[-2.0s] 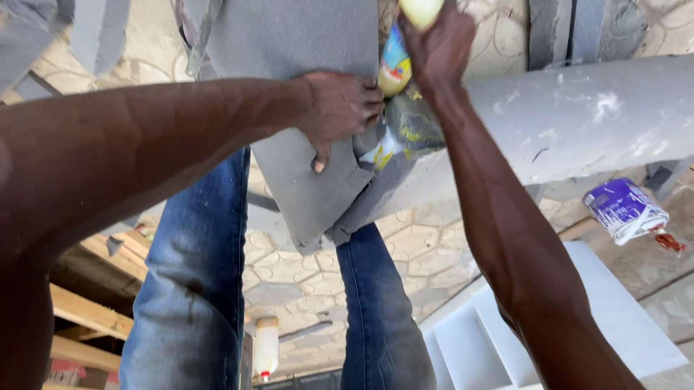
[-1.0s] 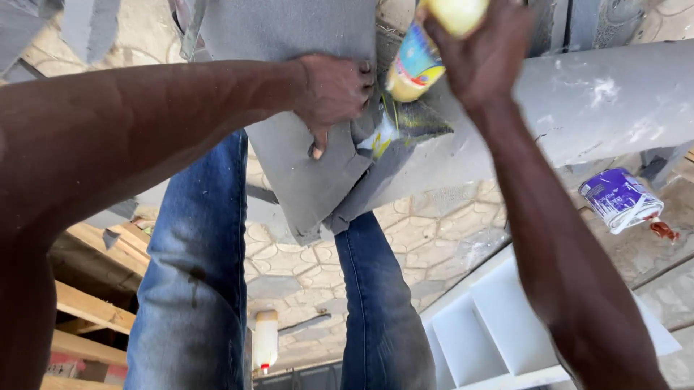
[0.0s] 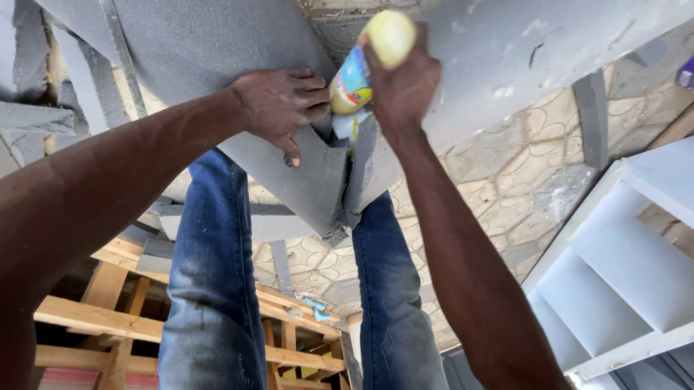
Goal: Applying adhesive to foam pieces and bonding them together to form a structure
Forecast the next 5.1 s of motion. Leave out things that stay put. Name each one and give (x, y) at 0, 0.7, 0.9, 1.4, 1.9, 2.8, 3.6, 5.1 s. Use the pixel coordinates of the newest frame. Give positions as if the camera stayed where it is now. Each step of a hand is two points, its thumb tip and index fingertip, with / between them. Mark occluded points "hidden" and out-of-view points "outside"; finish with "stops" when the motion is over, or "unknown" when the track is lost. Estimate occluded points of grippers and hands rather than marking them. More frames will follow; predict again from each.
yellow glue bottle: (367, 65) (374, 62) (375, 55) (364, 86) (364, 92) (379, 136) (392, 229) (307, 217)
left hand: (301, 168)/(329, 109) (298, 169)/(329, 107) (300, 167)/(330, 106) (301, 165)/(329, 109) (298, 194)/(308, 151) (301, 189)/(286, 187) (338, 211)/(351, 227) (325, 225)/(292, 210)
right hand: (372, 36)/(429, 22) (366, 20)/(416, 4) (413, 26)/(398, 8) (359, 56)/(404, 45) (357, 60)/(413, 39) (367, 106)/(415, 109) (385, 245)/(425, 211) (476, 254)/(480, 249)

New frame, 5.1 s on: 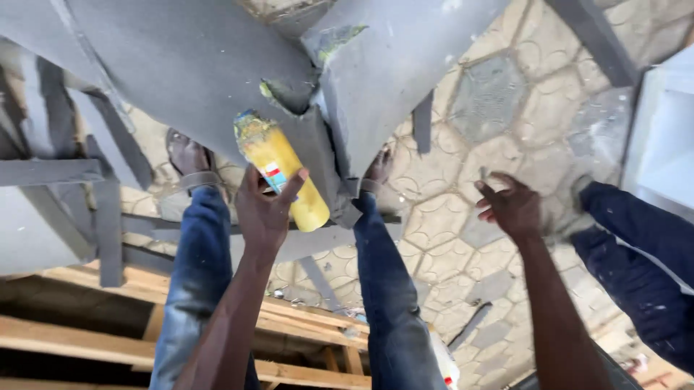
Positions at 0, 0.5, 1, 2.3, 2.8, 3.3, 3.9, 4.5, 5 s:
yellow glue bottle: (281, 171) (286, 173) (310, 163) (275, 43) (263, 67) (255, 29) (282, 62) (393, 151) (356, 134)
left hand: (297, 171)/(267, 170) (308, 173)/(276, 164) (331, 165)/(305, 158) (294, 184)/(294, 145) (319, 195)/(298, 144) (316, 194)/(294, 148) (313, 201)/(291, 151) (297, 182)/(288, 192) (306, 157)/(291, 174)
right hand: (479, 179)/(485, 175) (373, 147)/(377, 146) (403, 180)/(398, 181) (255, 21)/outside (252, 43)/(291, 13) outside (239, 29)/(267, 6) (397, 78)/(379, 98) (341, 68)/(325, 93)

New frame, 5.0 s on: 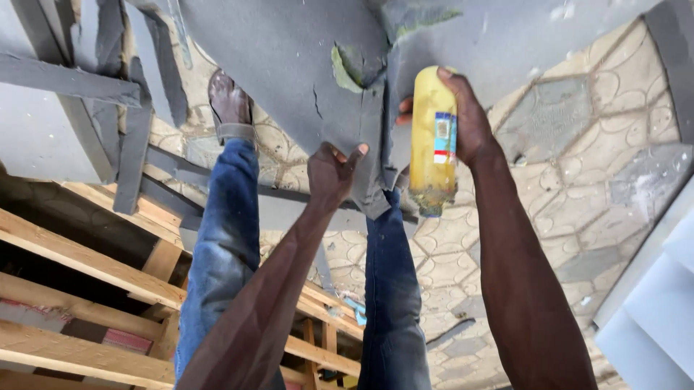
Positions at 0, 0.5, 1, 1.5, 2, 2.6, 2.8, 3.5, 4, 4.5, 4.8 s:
yellow glue bottle: (434, 141) (453, 138) (574, 6) outside outside outside outside outside outside (489, 2) (499, 173)
left hand: (366, 145)/(344, 157) (371, 140)/(343, 157) (366, 150)/(336, 162) (332, 171)/(364, 147) (361, 150)/(332, 154) (358, 141)/(330, 157) (362, 139)/(330, 154) (341, 159)/(372, 145) (366, 148)/(348, 159) (371, 158)/(340, 189) (354, 159)/(337, 149)
right hand: (444, 68)/(414, 89) (461, 66)/(430, 88) outside outside outside outside outside outside outside outside (590, 120)/(524, 120)

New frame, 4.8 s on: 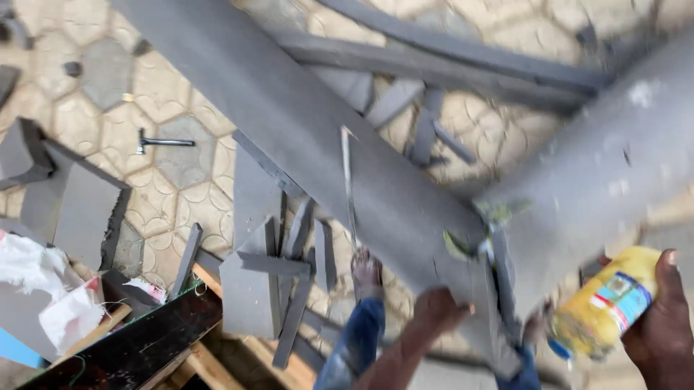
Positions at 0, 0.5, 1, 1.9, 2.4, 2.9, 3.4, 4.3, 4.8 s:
yellow glue bottle: (607, 303) (597, 350) (601, 331) (539, 384) (548, 378) (563, 312) (566, 281) stops
left hand: (471, 305)/(453, 299) (464, 320)/(446, 324) (477, 339)/(457, 341) (479, 315)/(471, 315) (475, 301)/(471, 301) (481, 312)/(470, 307) (482, 302)/(471, 311) (484, 286)/(480, 300) (464, 321)/(463, 322)
right hand: (663, 253)/(610, 259) (581, 345)/(618, 343) (627, 330)/(625, 317) (565, 376)/(540, 376) (566, 366)/(544, 361) (574, 303)/(553, 303) (532, 290)/(537, 288) (495, 271)/(499, 271) (349, 231)/(367, 232)

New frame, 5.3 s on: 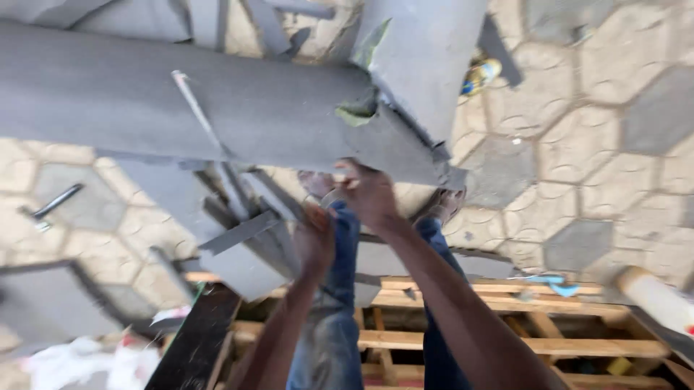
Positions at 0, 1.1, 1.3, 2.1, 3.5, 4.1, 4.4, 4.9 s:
long thin metal blade: (209, 135) (538, 226) (545, 254) (461, 224) (453, 195) (456, 192) (456, 187) (439, 185)
left hand: (325, 217)/(313, 222) (478, 227)/(463, 229) (457, 234)/(444, 227) (429, 191)/(429, 165) (432, 173)/(428, 150) (422, 168)/(418, 141) (426, 165)/(418, 137) (425, 179)/(434, 154)
right hand: (330, 182)/(334, 172) (518, 268)/(499, 265) (533, 278)/(511, 271) (458, 237)/(452, 228) (451, 203)/(447, 196) (450, 193)/(444, 184) (449, 190)/(443, 184) (443, 186)/(437, 178)

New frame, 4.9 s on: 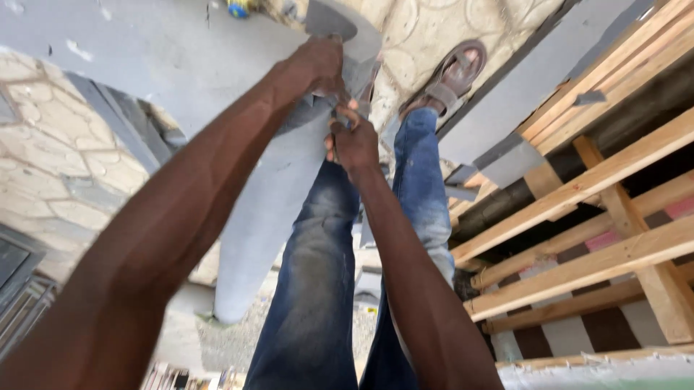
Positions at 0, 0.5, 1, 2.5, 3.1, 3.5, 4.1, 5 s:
long thin metal blade: (340, 114) (322, 145) (311, 129) (375, 177) (419, 126) (375, 53) (327, 33) (316, 39)
left hand: (345, 104)/(332, 57) (313, 83)/(322, 83) (320, 81)/(323, 76) (369, 20)/(359, 20) (349, 127)/(335, 71) (320, 69)/(318, 37) (317, 75)/(318, 52) (315, 81)/(322, 53)
right hand: (334, 121)/(335, 107) (320, 157)/(323, 152) (305, 141)/(309, 138) (383, 206)/(377, 195) (410, 162)/(403, 159) (350, 81)/(364, 76) (322, 64)/(318, 57) (321, 60)/(315, 63)

